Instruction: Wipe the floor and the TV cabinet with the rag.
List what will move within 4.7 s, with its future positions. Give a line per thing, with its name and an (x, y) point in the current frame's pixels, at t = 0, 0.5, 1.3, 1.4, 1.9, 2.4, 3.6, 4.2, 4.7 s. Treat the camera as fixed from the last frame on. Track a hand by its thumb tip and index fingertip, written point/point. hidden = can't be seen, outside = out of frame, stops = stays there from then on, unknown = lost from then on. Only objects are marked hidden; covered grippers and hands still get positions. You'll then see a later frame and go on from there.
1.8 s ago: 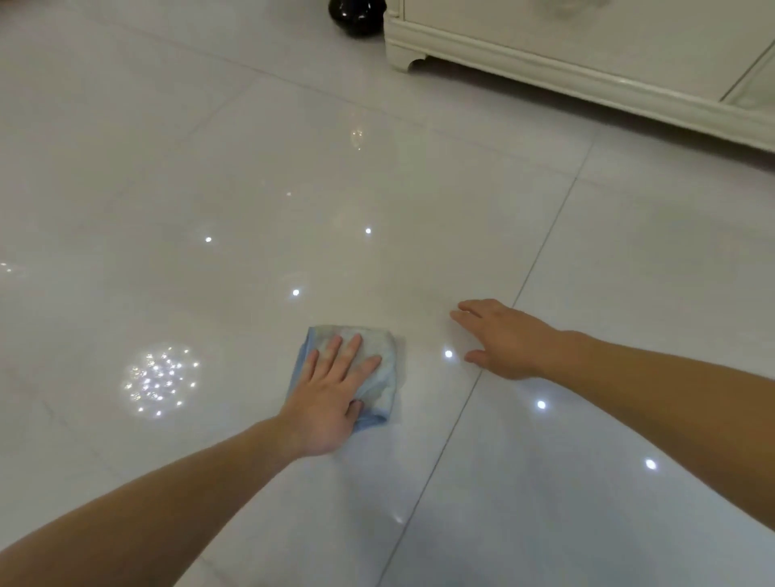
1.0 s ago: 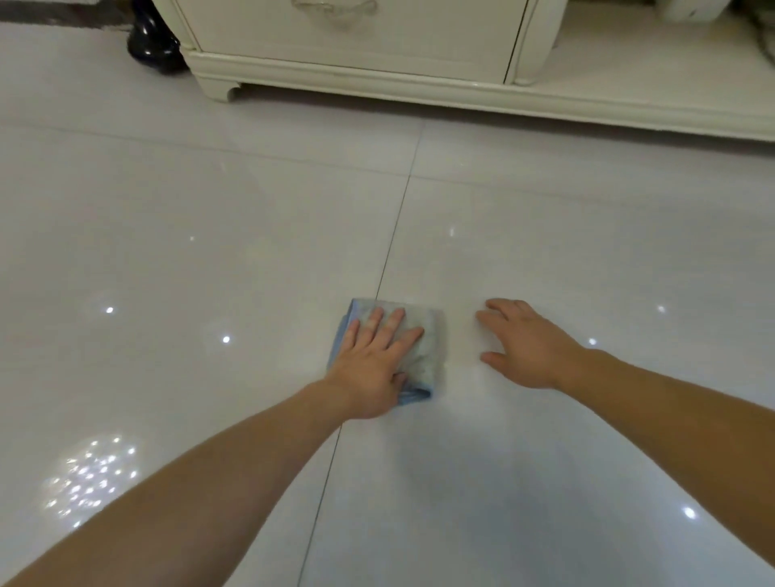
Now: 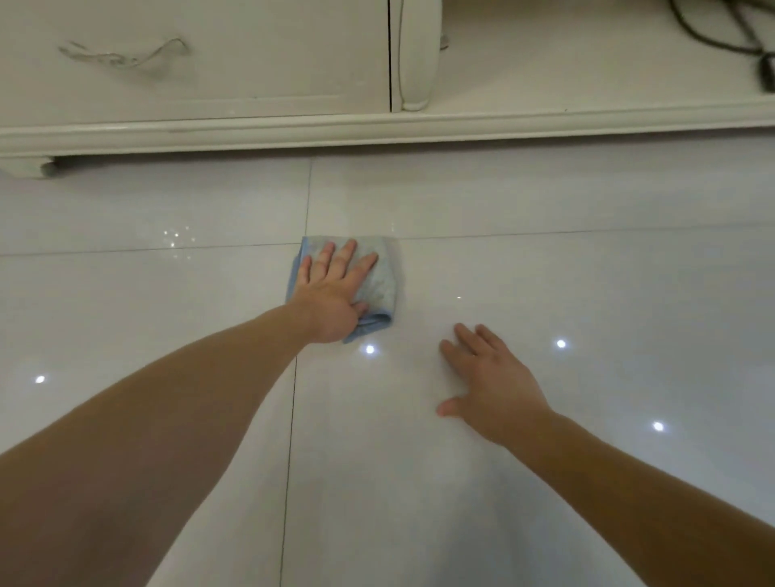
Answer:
light blue rag: (344, 286) (349, 268) (511, 278) (532, 276) (619, 276) (638, 292) (367, 386) (430, 469) (588, 446)
left hand: (365, 300)/(370, 248) (373, 281)/(374, 232) (536, 292)/(539, 243) (557, 290)/(561, 241) (641, 292)/(655, 244) (662, 314)/(679, 268) (389, 399)/(381, 346) (455, 485)/(460, 422) (612, 473)/(625, 410)
right hand: (433, 401)/(439, 331) (440, 403)/(439, 333) (664, 406)/(662, 331) (665, 403)/(663, 330) (689, 414)/(674, 343) (691, 415)/(678, 350) (598, 442)/(582, 366) (646, 486)/(622, 401) (769, 504)/(752, 418)

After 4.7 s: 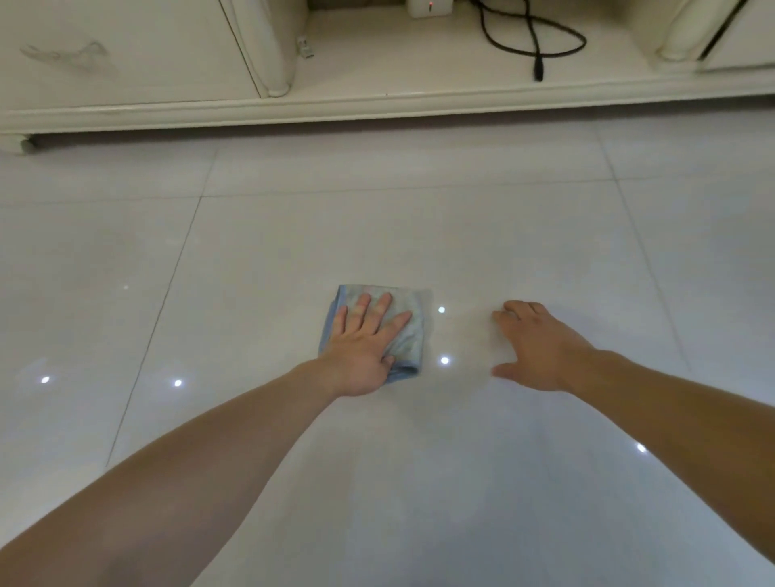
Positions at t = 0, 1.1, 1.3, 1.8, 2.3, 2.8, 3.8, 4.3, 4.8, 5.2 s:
light blue rag: (374, 333) (407, 430) (364, 444) (218, 471) (145, 529) (211, 540) (458, 522) (564, 445) (609, 352) (608, 344)
left hand: (392, 354)/(406, 307) (420, 467)/(437, 412) (375, 484)/(392, 427) (228, 512)/(242, 452) (160, 571)/(179, 505) outside/(251, 520) (479, 582)/(501, 516) (601, 496)/(613, 432) (643, 386)/(646, 330) (642, 383)/(653, 330)
right hand: (488, 366)/(496, 310) (489, 460)/(490, 401) (447, 473)/(453, 412) (348, 508)/(350, 435) (312, 509)/(301, 439) (356, 486)/(340, 423) (581, 503)/(591, 428) (695, 453)/(709, 383) (682, 385)/(696, 326) (684, 384)/(695, 320)

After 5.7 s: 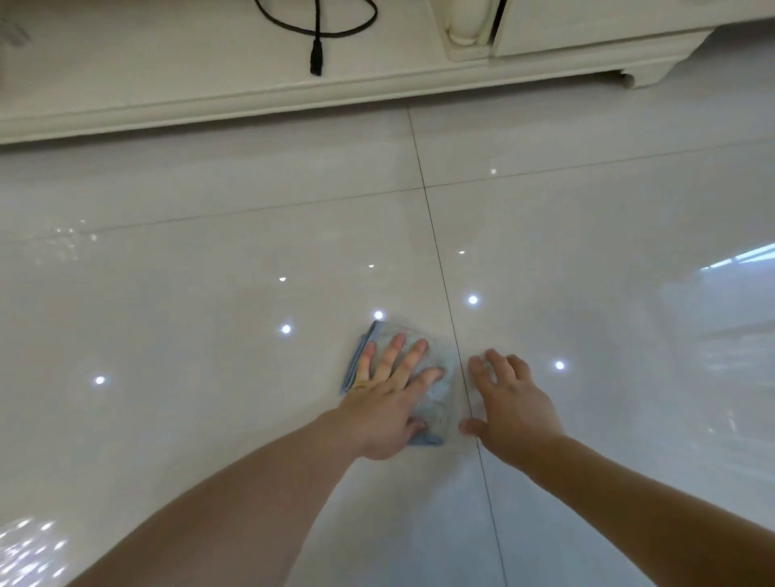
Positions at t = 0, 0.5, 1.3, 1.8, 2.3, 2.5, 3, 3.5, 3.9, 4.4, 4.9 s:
light blue rag: (398, 382) (403, 380) (304, 296) (309, 238) (420, 234) (447, 234) (495, 227) (518, 235) (486, 295) (357, 331) (295, 416)
left hand: (422, 418)/(440, 365) (423, 412)/(438, 358) (331, 308)/(312, 257) (343, 247)/(322, 201) (456, 249)/(447, 201) (481, 250)/(473, 202) (526, 246)/(523, 198) (548, 256)/(550, 212) (516, 318)/(518, 271) (387, 346)/(378, 297) (335, 431)/(313, 373)
right hand: (456, 418)/(472, 351) (457, 420)/(473, 354) (455, 413)/(456, 334) (457, 413)/(455, 334) (468, 413)/(458, 339) (487, 399)/(468, 342) (554, 358)/(546, 297) (555, 356)/(547, 296) (569, 353)/(564, 303) (505, 377)/(497, 319) (485, 403)/(471, 347)

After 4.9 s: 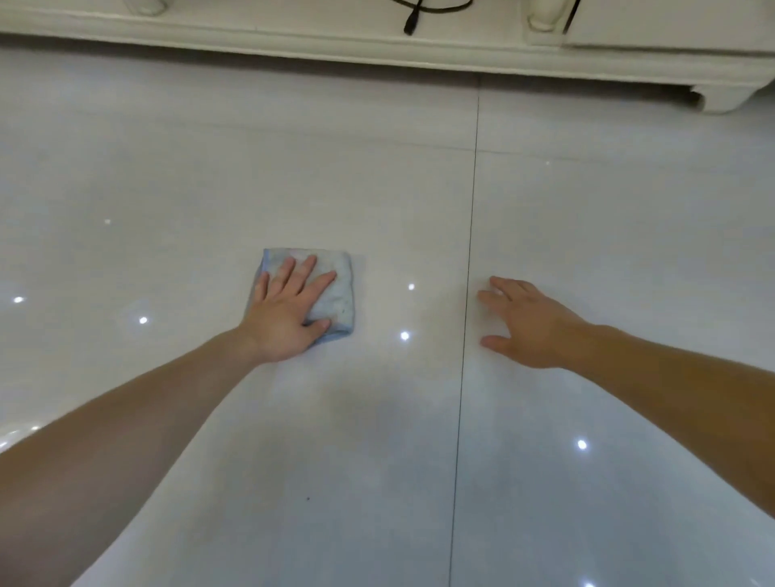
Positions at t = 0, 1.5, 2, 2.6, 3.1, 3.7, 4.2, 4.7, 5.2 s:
light blue rag: (303, 295) (522, 376) (394, 398) (295, 411) (404, 442) (550, 433) (650, 404) (662, 275) (655, 217)
left hand: (332, 318)/(330, 269) (549, 423)/(567, 365) (416, 443)/(424, 379) (317, 458)/(327, 397) (424, 503)/(440, 436) (578, 493)/(608, 433) (680, 462)/(710, 406) (694, 309)/(707, 263) (686, 244)/(691, 202)
right hand: (480, 334)/(481, 285) (584, 426)/(587, 364) (473, 427)/(470, 361) (427, 399)/(420, 341) (520, 377)/(521, 322) (661, 429)/(678, 374) (732, 455)/(761, 405) (735, 352)/(774, 309) (715, 331)/(747, 288)

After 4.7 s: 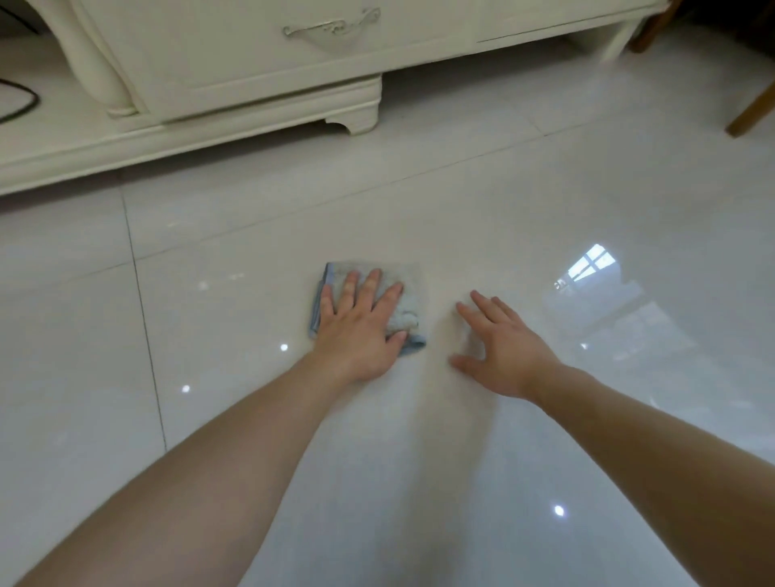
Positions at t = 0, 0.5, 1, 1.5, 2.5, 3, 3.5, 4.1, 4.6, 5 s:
light blue rag: (368, 307) (347, 248) (381, 253) (437, 337) (457, 507) (439, 552) (358, 536) (191, 486) outside outside
left hand: (406, 327)/(397, 277) (382, 262)/(369, 221) (414, 271)/(408, 230) (470, 371)/(476, 318) (490, 556)/(516, 491) (430, 583)/(459, 515) (348, 552)/(365, 491) (176, 491)/(200, 431) outside outside
right hand: (448, 354)/(459, 295) (430, 338)/(439, 281) (443, 333)/(445, 288) (524, 375)/(521, 324) (549, 511)/(547, 416) (521, 519)/(512, 413) (446, 527)/(437, 426) (302, 485)/(299, 405) (187, 451)/(208, 363) outside

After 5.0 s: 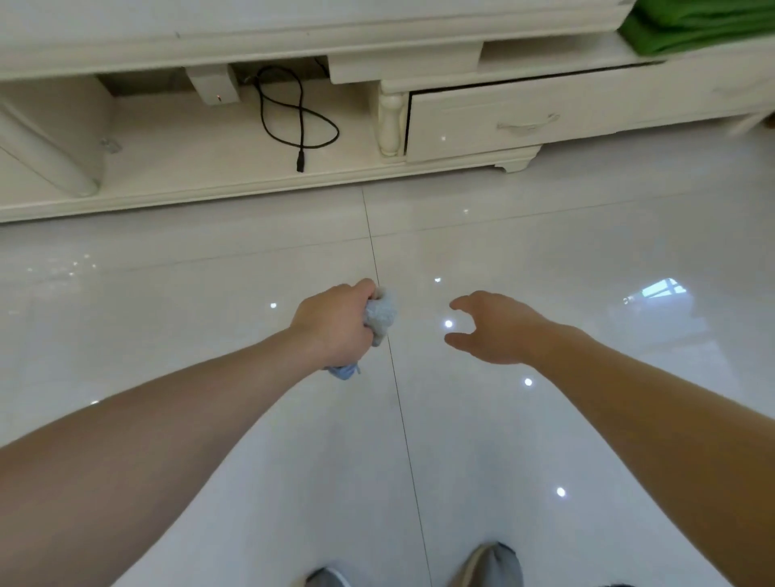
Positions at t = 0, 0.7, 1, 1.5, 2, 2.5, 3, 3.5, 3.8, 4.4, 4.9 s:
light blue rag: (371, 324) (53, 145) hidden hidden hidden hidden hidden hidden hidden hidden hidden
left hand: (358, 324)/(372, 305) outside/(60, 68) unknown
right hand: (446, 332)/(451, 297) (529, 154)/(533, 78) unknown

